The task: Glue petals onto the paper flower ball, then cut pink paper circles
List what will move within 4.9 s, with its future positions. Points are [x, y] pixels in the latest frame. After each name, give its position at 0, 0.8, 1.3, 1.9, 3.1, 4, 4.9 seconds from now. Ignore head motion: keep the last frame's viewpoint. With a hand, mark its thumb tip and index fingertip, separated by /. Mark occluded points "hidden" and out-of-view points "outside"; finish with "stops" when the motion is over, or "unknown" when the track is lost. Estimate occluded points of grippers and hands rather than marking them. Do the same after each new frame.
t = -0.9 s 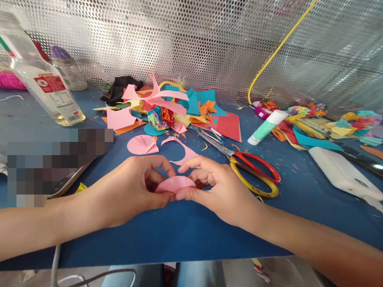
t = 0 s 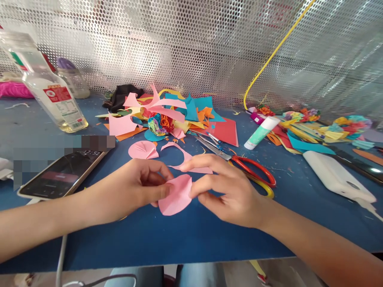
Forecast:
pink paper circle: [176, 195] [175, 162] [176, 176] [177, 185] [179, 178] [181, 185] [176, 165]
left hand: [177, 185]/[175, 189] [173, 166]/[176, 151] [174, 174]/[178, 169] [176, 174]/[181, 175] [178, 170]/[183, 172] [177, 177]/[186, 175] [171, 160]/[166, 158]
right hand: [200, 185]/[193, 197] [188, 167]/[188, 168] [185, 171]/[189, 170] [185, 175]/[179, 176] [181, 178]/[177, 172] [182, 180]/[177, 180] [223, 130]/[199, 134]

